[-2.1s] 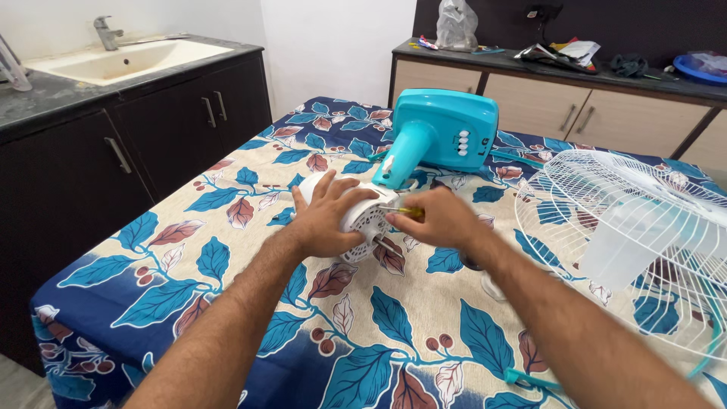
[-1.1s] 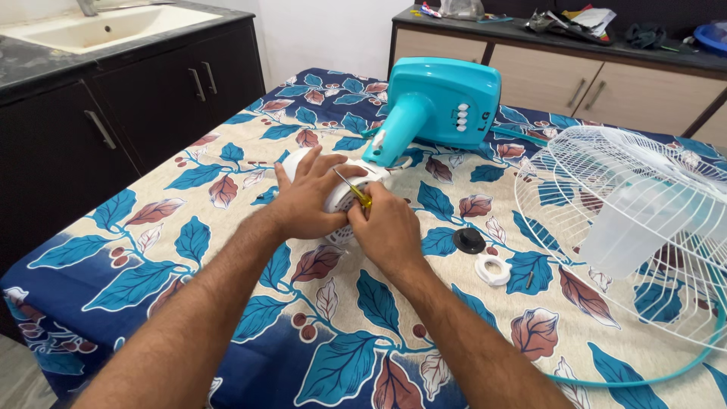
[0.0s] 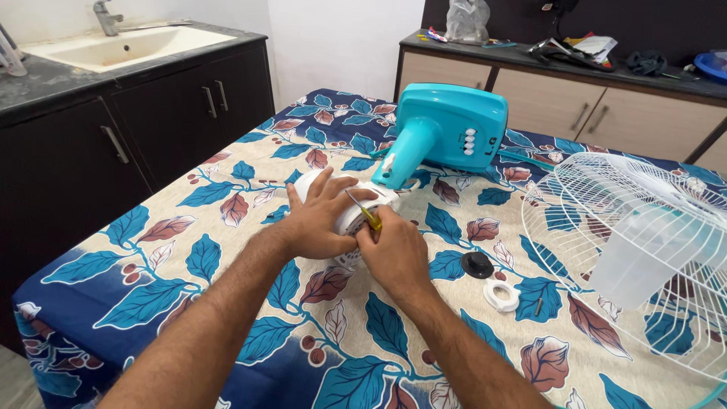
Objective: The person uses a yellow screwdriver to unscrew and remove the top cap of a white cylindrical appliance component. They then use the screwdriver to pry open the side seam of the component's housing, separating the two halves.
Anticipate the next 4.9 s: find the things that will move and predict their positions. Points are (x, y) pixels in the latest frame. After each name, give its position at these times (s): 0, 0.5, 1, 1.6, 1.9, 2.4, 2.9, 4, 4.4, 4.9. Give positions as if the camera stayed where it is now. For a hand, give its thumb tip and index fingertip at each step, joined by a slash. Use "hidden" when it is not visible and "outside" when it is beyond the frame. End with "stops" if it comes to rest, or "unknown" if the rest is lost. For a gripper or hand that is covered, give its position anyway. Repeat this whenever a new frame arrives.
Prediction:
yellow screwdriver: (370, 218) (372, 222) (400, 236) (397, 239) (400, 239) (401, 238) (397, 238) (409, 232) (386, 229) (373, 224)
left hand: (352, 247)/(373, 200) (355, 249)/(372, 200) (354, 242)/(360, 190) stops
right hand: (363, 228)/(371, 226) (365, 227)/(372, 218) (395, 237)/(402, 248) (392, 239)/(398, 246) (395, 241)/(400, 252) (394, 238)/(396, 247) (389, 243)/(403, 244) (387, 236)/(398, 224) (370, 232)/(368, 220) (364, 227)/(371, 222)

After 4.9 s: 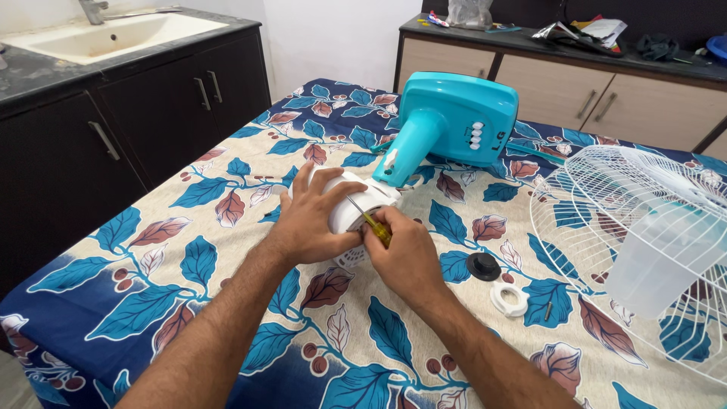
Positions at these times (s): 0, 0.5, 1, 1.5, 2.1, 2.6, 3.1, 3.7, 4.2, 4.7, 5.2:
yellow screwdriver: (375, 226) (378, 227) (384, 220) (384, 220) (385, 218) (401, 220) (415, 222) (403, 226) (404, 224) (510, 228) (437, 209)
left hand: (355, 242)/(363, 191) (355, 242)/(362, 191) (359, 241)/(361, 192) (356, 241)/(361, 190) (356, 244)/(361, 191) (360, 244)/(363, 188) (362, 261)/(361, 191) (367, 229)/(360, 192) (365, 229)/(359, 192) (366, 230)/(361, 191) (358, 202)/(363, 192)
right hand: (366, 229)/(373, 224) (364, 229)/(371, 225) (369, 224)/(372, 225) (367, 230)/(373, 228) (373, 231)/(382, 226) (490, 246)/(520, 250) (400, 216)/(406, 215) (382, 225)/(379, 238) (379, 226)/(379, 236) (494, 240)/(513, 248) (406, 218)/(417, 190)

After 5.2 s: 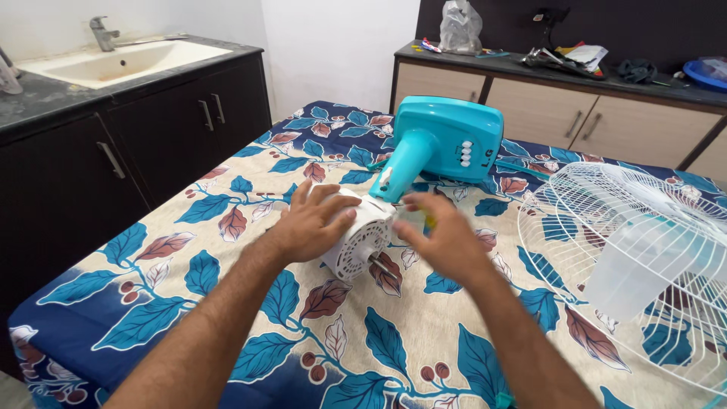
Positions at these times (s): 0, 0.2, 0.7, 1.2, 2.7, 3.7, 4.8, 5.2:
yellow screwdriver: (427, 219) (399, 233) (402, 226) (408, 229) (399, 245) (386, 257) (362, 171) (338, 186)
left hand: (352, 214)/(356, 205) (353, 217)/(355, 203) (349, 212)/(354, 203) (347, 205)/(346, 193) (347, 269)/(327, 253) (335, 267)/(349, 230) (337, 264)/(320, 210) (344, 262)/(316, 207)
right hand: (398, 229)/(408, 202) (371, 242)/(379, 209) (369, 244)/(388, 223) (379, 235)/(392, 222) (380, 247)/(383, 237) (373, 258)/(380, 250) (361, 160)/(359, 159) (332, 180)/(328, 169)

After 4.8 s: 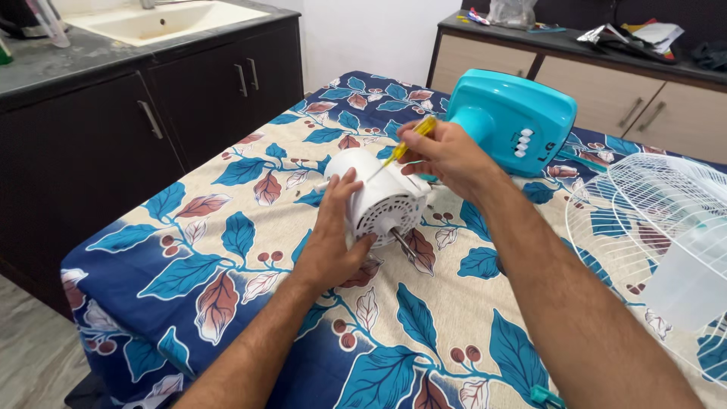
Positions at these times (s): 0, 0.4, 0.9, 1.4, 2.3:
yellow screwdriver: (406, 145) (378, 161) (349, 174) (488, 98) (428, 220)
left hand: (372, 240)/(360, 183) (379, 238)/(356, 179) (385, 240)/(352, 172) (383, 242)/(371, 201) (382, 245)/(375, 212)
right hand: (407, 133)/(403, 133) (373, 153)/(369, 142) (347, 177)/(335, 162) (460, 104)/(462, 84) (412, 222)/(410, 218)

